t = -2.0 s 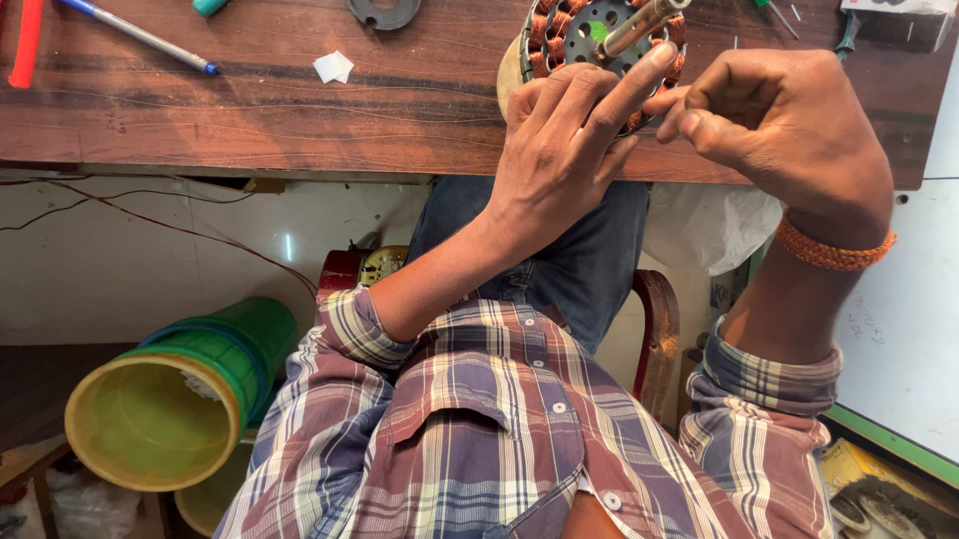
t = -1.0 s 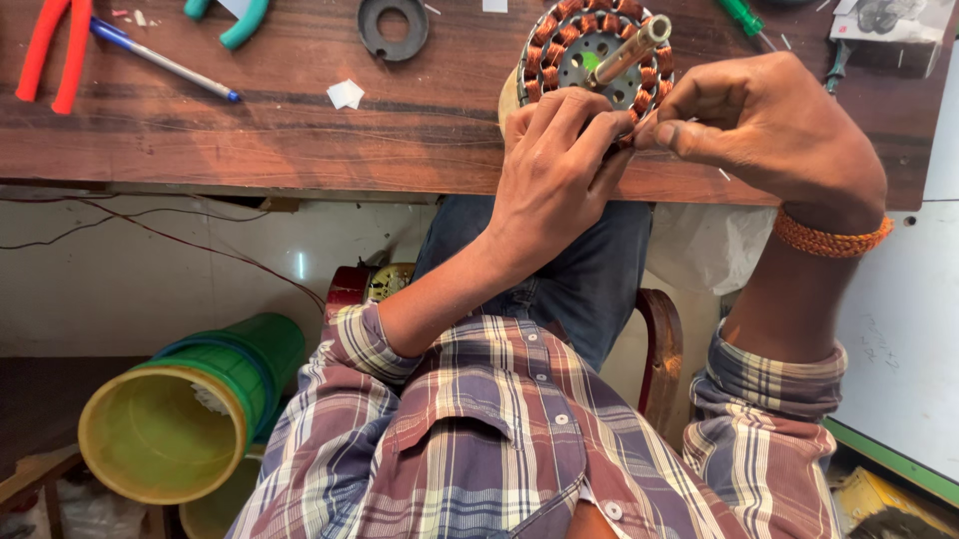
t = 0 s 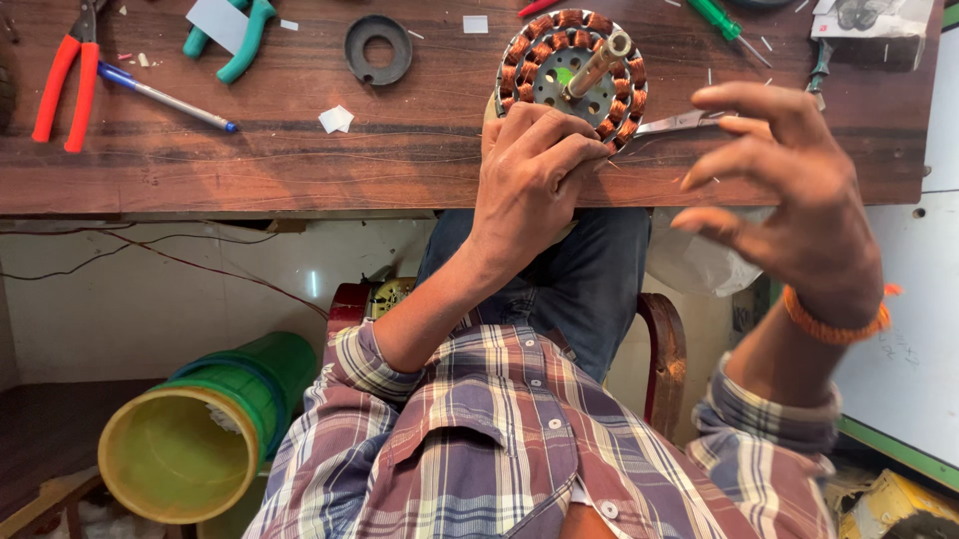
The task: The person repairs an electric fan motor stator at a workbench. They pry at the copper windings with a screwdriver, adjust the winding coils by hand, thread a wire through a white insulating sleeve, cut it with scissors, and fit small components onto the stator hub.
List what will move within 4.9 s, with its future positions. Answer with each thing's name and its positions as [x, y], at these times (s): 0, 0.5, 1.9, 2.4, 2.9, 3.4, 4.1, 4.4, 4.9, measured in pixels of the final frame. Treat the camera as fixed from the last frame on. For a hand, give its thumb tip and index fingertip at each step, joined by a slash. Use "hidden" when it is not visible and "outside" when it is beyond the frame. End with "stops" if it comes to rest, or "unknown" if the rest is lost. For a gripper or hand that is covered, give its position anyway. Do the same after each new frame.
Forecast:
left hand: [604, 162]/[606, 150] [592, 165]/[596, 153] [601, 156]/[602, 144] [588, 164]/[592, 147] [584, 159]/[589, 147] [585, 157]/[589, 145] [593, 155]/[589, 145] [598, 152]/[593, 146] [589, 159]/[583, 155]
right hand: [661, 226]/[683, 171] [630, 219]/[626, 142] [619, 266]/[609, 232] [589, 254]/[572, 199] [634, 157]/[641, 101] [661, 154]/[668, 108] [604, 155]/[608, 134] [692, 143]/[694, 144] [658, 163]/[671, 150]

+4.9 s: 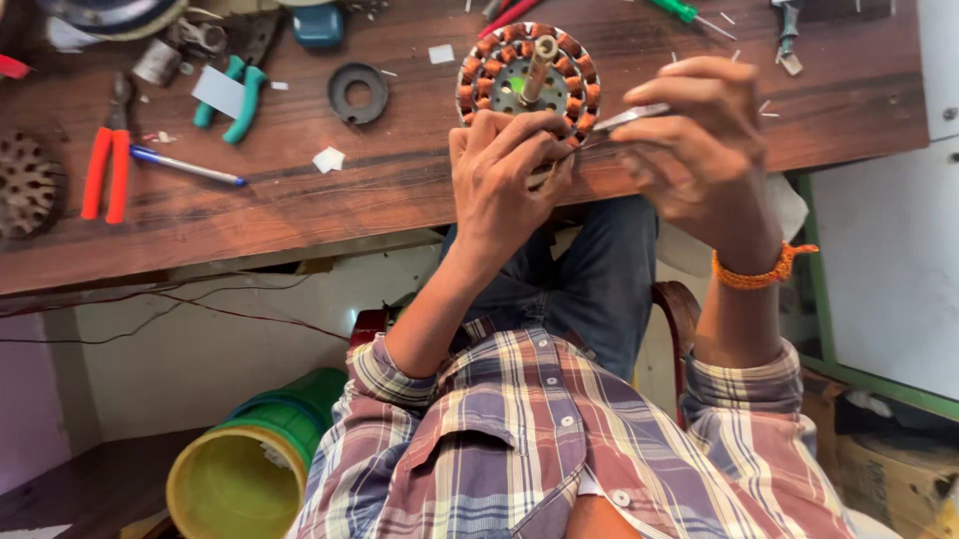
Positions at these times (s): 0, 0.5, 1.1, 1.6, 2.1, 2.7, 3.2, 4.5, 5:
left hand: [569, 158]/[561, 156] [573, 161]/[566, 154] [572, 155]/[566, 149] [434, 171]/[430, 159] [482, 124]/[521, 72] [473, 62]/[463, 59] [478, 107]/[473, 80] [506, 77]/[499, 67] [391, 106]/[382, 85]
right hand: [631, 151]/[639, 137] [594, 155]/[597, 128] [819, 112]/[783, 124] [723, 237]/[710, 247] [655, 249]/[646, 251] [628, 261]/[621, 258] [622, 271]/[617, 264] [610, 284]/[606, 275] [606, 292]/[606, 281]

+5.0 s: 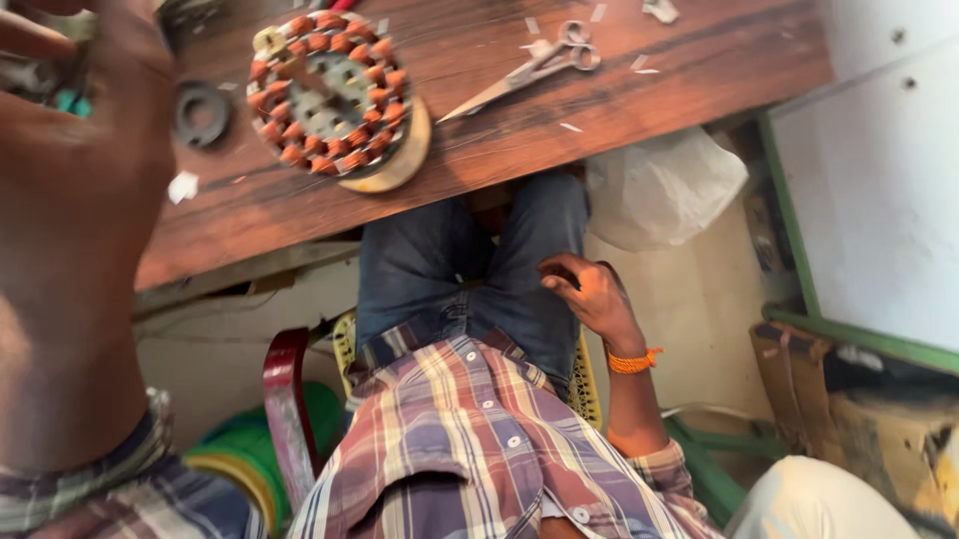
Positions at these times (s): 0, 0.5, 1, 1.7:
small white paper piece: [178, 189] [178, 189] [144, 182] [126, 190]
small stack of white paper pieces: [186, 186] [186, 186] [150, 174] [150, 174]
left hand: [176, 126]/[160, 105] [159, 226]/[156, 239] [218, 172]/[158, 153] [209, 208]/[207, 213]
right hand: [541, 278]/[546, 266] [566, 255]/[567, 247] stops

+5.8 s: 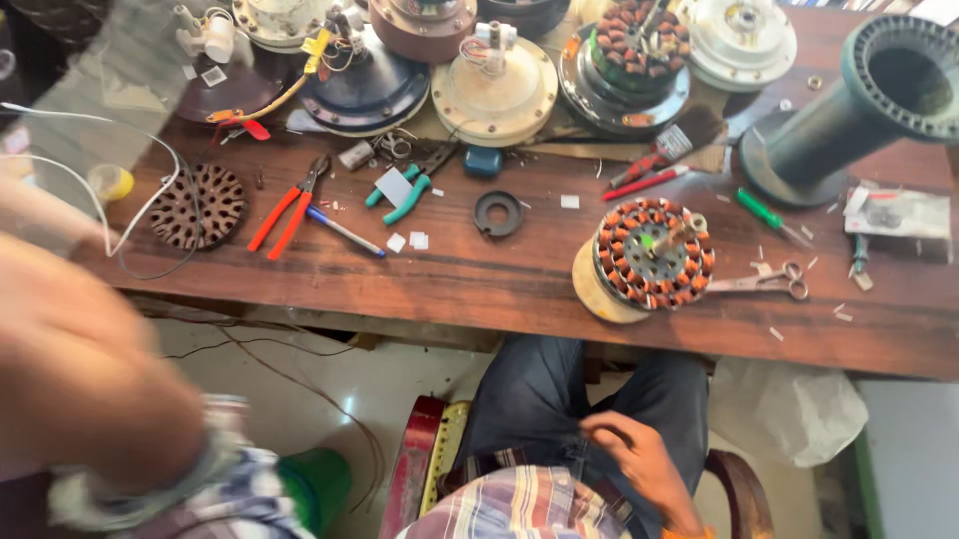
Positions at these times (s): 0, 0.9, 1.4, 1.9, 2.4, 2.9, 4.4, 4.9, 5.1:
long white insulating strip: hidden [614, 399] [658, 398] [734, 430] [605, 471] [618, 512] [647, 461] [655, 469] [655, 470]
left hand: [210, 395]/[195, 375] [514, 388]/[523, 387] [594, 383]/[598, 371] [605, 413]/[618, 403] [554, 375]/[561, 353] [649, 394]/[649, 403] [642, 404]/[649, 384] [643, 400]/[651, 374] [647, 397]/[648, 363]
right hand: [593, 427]/[579, 422] [702, 416]/[703, 394] [696, 454]/[653, 436] [733, 412]/[749, 378] [778, 436]/[770, 426] [678, 367]/[659, 339] [657, 411]/[627, 410] [655, 407]/[635, 406] [661, 403]/[638, 399]

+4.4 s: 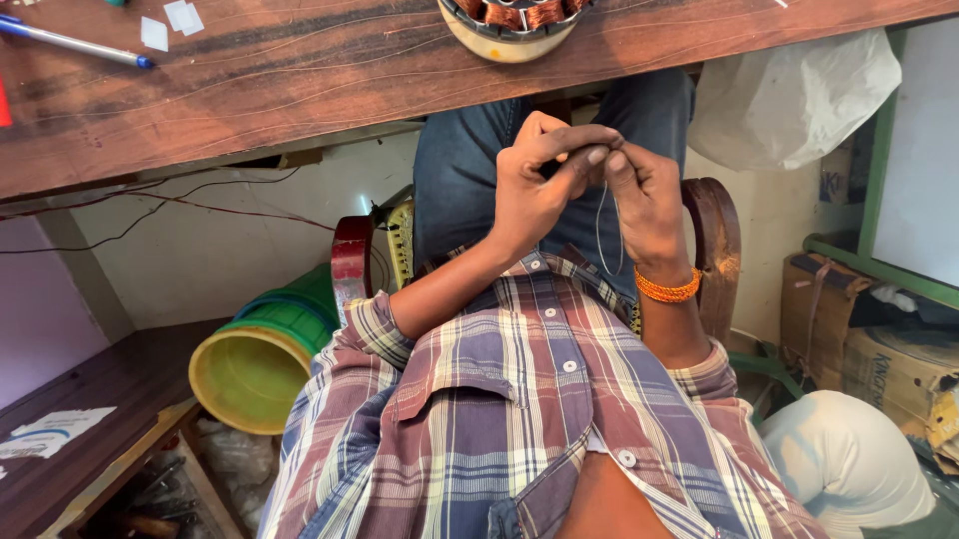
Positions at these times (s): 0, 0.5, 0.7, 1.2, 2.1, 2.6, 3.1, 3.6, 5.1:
steel scissors: outside outside outside outside outside outside [895, 38] [659, 190] [631, 264]
long white insulating strip: [607, 217] [614, 224] [614, 226] [606, 218] [617, 164] [656, 112] outside [774, 48] [642, 166]
left hand: [598, 153]/[606, 125] [597, 149]/[603, 113] [601, 145]/[599, 99] [603, 134]/[589, 68] [586, 176]/[595, 157] [546, 201]/[559, 192] [609, 95]/[621, 83] [608, 122]/[616, 120] [591, 236]/[617, 225]
right hand: [613, 159]/[584, 164] [612, 154]/[592, 156] [617, 149]/[594, 147] [617, 138]/[597, 139] [655, 169]/[654, 152] outside [793, 139]/[820, 81] [659, 272]/[644, 209] [691, 330]/[620, 310]

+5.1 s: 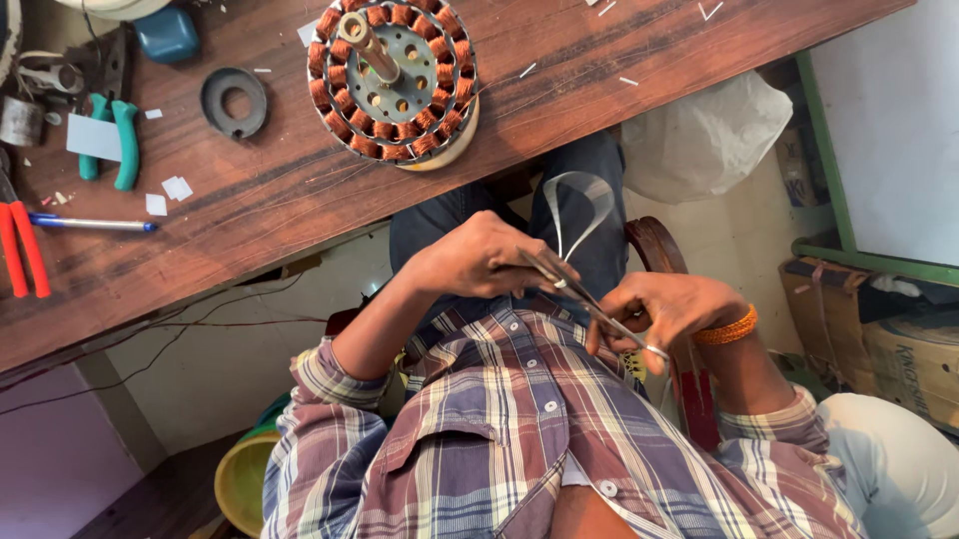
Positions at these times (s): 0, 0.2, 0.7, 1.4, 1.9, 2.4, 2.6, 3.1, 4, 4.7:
steel scissors: [590, 307] [595, 325] [640, 127] [606, 144] [622, 138] [639, 130] [633, 124] [646, 127] [664, 115] [661, 133]
long white insulating strip: [574, 222] [595, 217] [545, 201] [563, 237] [564, 249] [559, 232] [570, 238] [571, 241] [579, 228] [573, 237]
left hand: [546, 289]/[566, 276] [540, 276]/[556, 269] [535, 208]/[553, 191] [535, 196]/[547, 184] [544, 195]/[550, 181] [542, 180]/[554, 168] [553, 186]/[545, 143] [557, 181]/[560, 156] [557, 168]/[544, 121] [561, 177]/[556, 150]
right hand: [657, 359]/[599, 351] [683, 393]/[630, 370] [561, 197]/[564, 154] [542, 201]/[564, 176] [550, 201]/[586, 162] [549, 194]/[581, 148] [559, 197]/[587, 157] [561, 198]/[592, 147] [568, 185]/[596, 139] [566, 183]/[597, 147]

